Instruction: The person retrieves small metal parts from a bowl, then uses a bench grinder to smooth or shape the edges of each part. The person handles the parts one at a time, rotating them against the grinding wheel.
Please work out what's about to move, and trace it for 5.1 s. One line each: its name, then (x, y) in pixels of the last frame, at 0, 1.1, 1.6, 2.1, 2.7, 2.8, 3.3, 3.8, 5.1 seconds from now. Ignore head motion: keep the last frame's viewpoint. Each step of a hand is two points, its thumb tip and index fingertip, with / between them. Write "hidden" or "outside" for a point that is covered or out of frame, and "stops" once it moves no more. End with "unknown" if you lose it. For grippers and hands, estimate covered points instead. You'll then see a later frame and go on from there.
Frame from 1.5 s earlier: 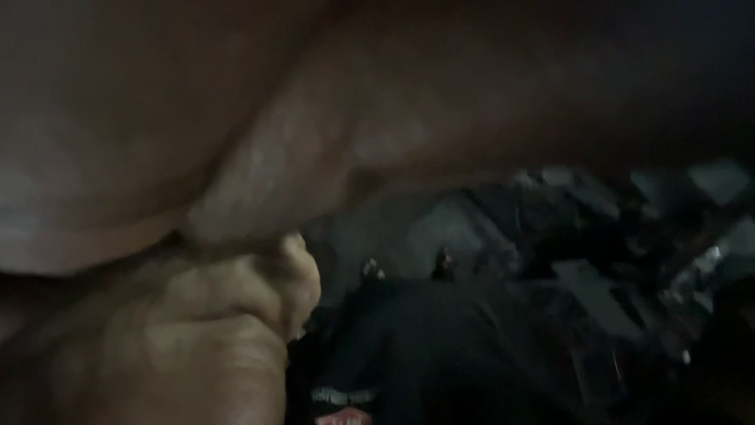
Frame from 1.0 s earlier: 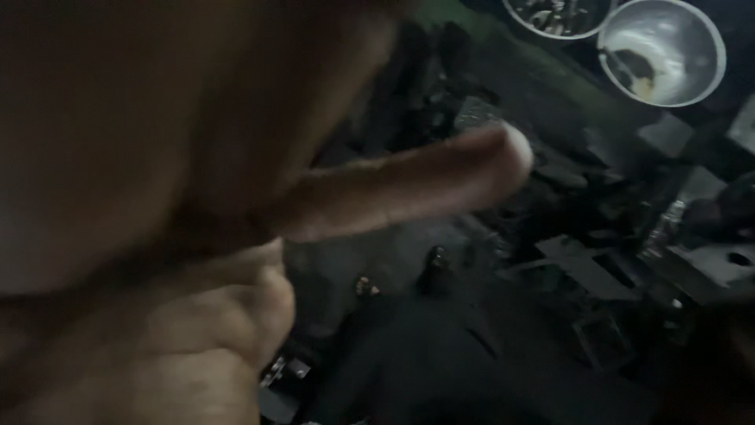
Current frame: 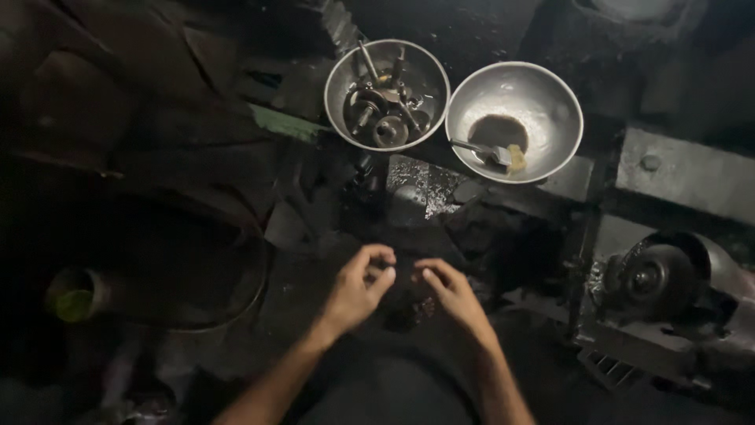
black-handled cleaning brush: (491, 153) (479, 155) (417, 99) (412, 113) (385, 136) (405, 136) (442, 94) (389, 85) (426, 80)
small round silver metal part: (390, 131) (371, 103) (361, 84) (359, 43) (336, 18) stops
left hand: (382, 273)/(380, 254) (364, 105)/(372, 96) (366, 112)/(376, 103) (359, 96)/(360, 82) (327, 110)/(326, 101) (325, 110)/(324, 101) (314, 118)/(314, 108) (316, 115)/(315, 106) (356, 72)/(359, 66)
right hand: (428, 275)/(420, 269) (471, 141)/(475, 131) (406, 78)/(413, 73) (405, 102)/(409, 90) (380, 130)/(372, 112) (400, 123)/(392, 106) (417, 85)/(421, 77) (378, 91)/(369, 77) (402, 77)/(403, 66)

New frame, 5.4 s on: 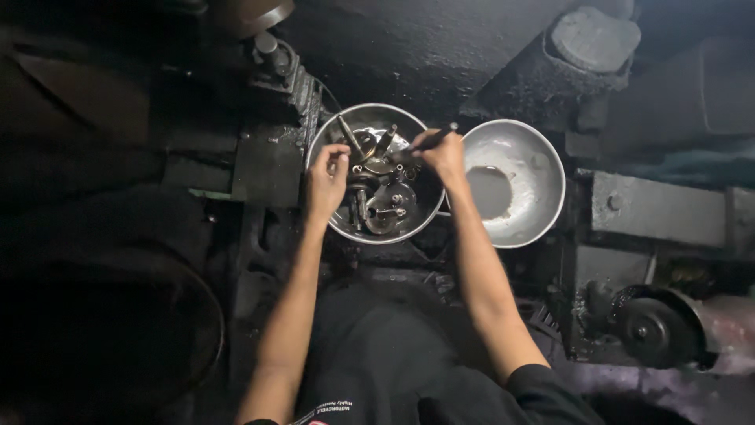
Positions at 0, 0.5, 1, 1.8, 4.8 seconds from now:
black-handled cleaning brush: (425, 144) (414, 129) (371, 135) (422, 94) hidden
bronze-tinted crankshaft half (disc with shaft): (359, 146) (360, 146) (331, 126) (364, 146) (364, 165)
left hand: (346, 157)/(346, 149) (346, 118)/(353, 117) (325, 130)/(334, 118) (356, 147)/(359, 132) unknown
right hand: (413, 154)/(411, 143) (402, 139)/(407, 127) (372, 146)/(375, 126) (402, 108)/(410, 99) (434, 234)/(434, 200)

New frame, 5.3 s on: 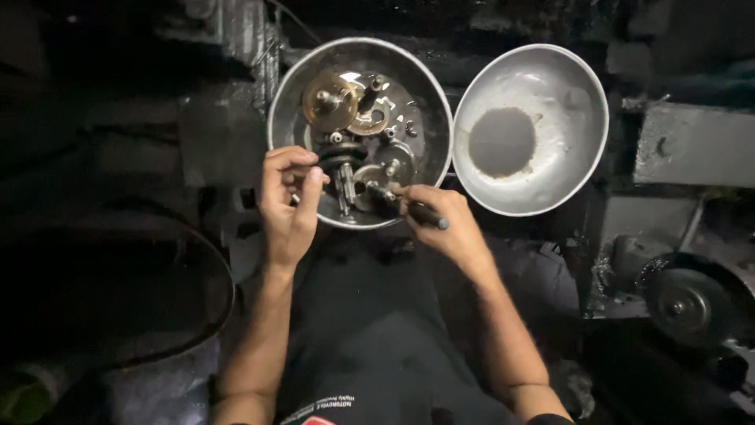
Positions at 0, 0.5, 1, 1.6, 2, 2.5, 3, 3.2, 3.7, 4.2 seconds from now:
black-handled cleaning brush: (407, 207) (364, 178) (414, 135) (404, 120) (399, 150) (412, 161) (427, 134) stops
bronze-tinted crankshaft half (disc with shaft): (329, 103) (329, 103) (329, 103) (329, 103) (329, 103) (329, 103) (329, 103) (329, 103) (329, 103) (332, 136)
left hand: (316, 173)/(307, 162) (314, 186)/(308, 174) (282, 206)/(276, 195) (290, 214)/(286, 203) (288, 213)/(285, 200) (293, 214)/(290, 202) (300, 201)/(299, 188) (320, 181)/(320, 163) (333, 189)/(333, 173) (307, 132)/(307, 113)
right hand: (407, 211)/(407, 198) (372, 204)/(356, 175) (390, 171)/(373, 142) (398, 135)/(386, 123) (394, 167)/(386, 153) (392, 171)/(399, 161) (398, 248)/(412, 209) outside/(308, 422) outside (292, 418)/(293, 384)

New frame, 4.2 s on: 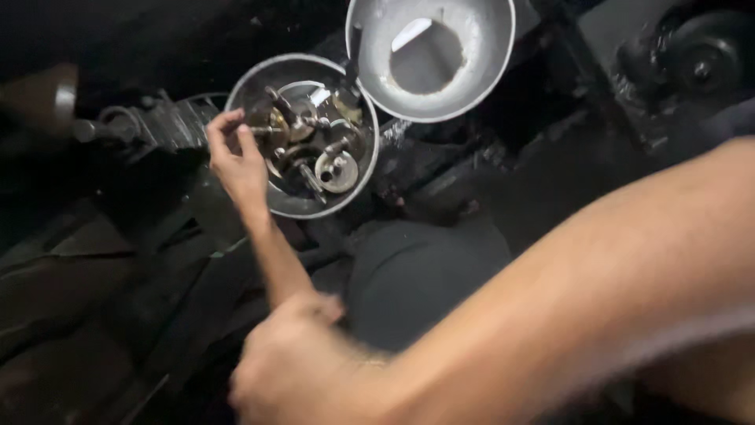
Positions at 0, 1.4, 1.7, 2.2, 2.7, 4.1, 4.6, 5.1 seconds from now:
bronze-tinted crankshaft half (disc with shaft): (274, 128) (152, 104) (265, 131) (86, 105) (214, 106) (598, 172) (572, 178) (571, 185)
left hand: (248, 133)/(236, 118) (83, 147)/(70, 146) (205, 137)/(201, 132) (73, 143)/(56, 147) (183, 133)/(182, 120) (617, 163)/(611, 156) (626, 154)/(615, 149) (639, 148)/(626, 148)
right hand: (334, 299)/(312, 271) (412, 218)/(408, 218) (416, 210)/(412, 211) (411, 208)/(404, 202) (419, 212)/(413, 204) (720, 145)/(690, 128) (638, 139)/(625, 143) (676, 141)/(653, 138)

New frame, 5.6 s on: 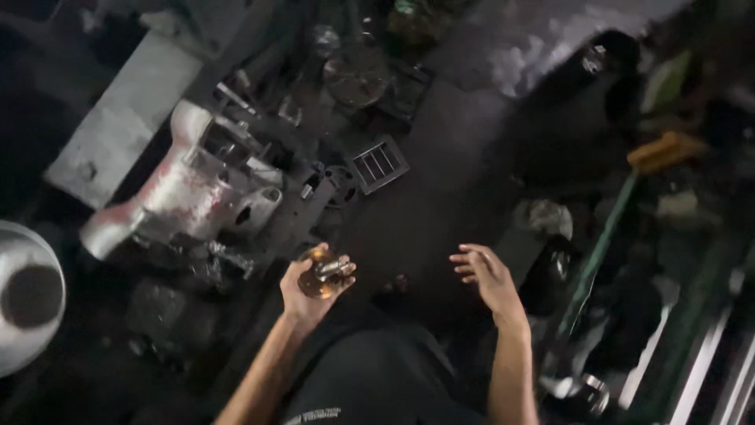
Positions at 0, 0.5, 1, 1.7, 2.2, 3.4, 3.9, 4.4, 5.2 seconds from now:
bronze-tinted crankshaft half (disc with shaft): (322, 273) (422, 195) (470, 134) (441, 128) (431, 144) (405, 197) (411, 204) (417, 211) (432, 208)
left hand: (309, 264)/(327, 251) (408, 186)/(413, 171) (459, 141)/(444, 128) (436, 138)/(415, 126) (428, 154)/(405, 143) (409, 205)/(383, 205) unknown
right hand: (470, 254)/(459, 247) (460, 127)/(450, 129) (353, 66)/(331, 50) (319, 56)/(312, 58) (350, 64)/(336, 71) outside outside unknown

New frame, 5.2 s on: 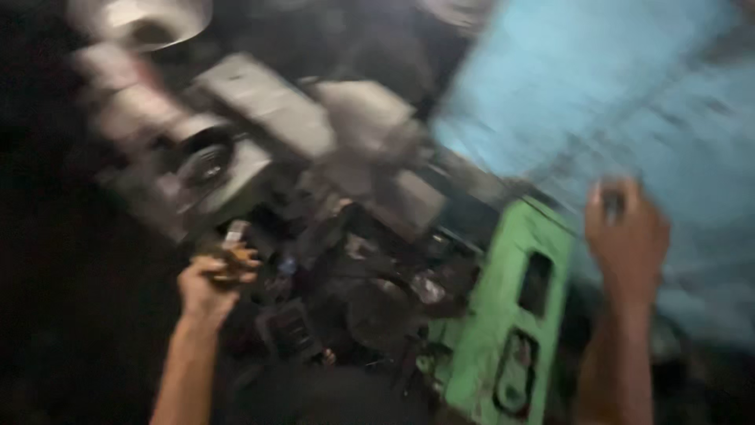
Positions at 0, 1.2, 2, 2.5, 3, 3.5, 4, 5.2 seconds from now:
bronze-tinted crankshaft half (disc with shaft): (226, 262) outside outside outside (45, 111) (76, 76) (72, 94) (181, 141)
left hand: (215, 269)/(234, 249) outside outside outside outside/(53, 58) outside/(106, 62) (33, 75)/(101, 83) (165, 116)/(174, 127)
right hand: (596, 186)/(605, 183) outside outside (1, 93)/outside (122, 128)/(96, 112) (94, 108)/(123, 98) (61, 106)/(107, 109) (164, 130)/(204, 151)

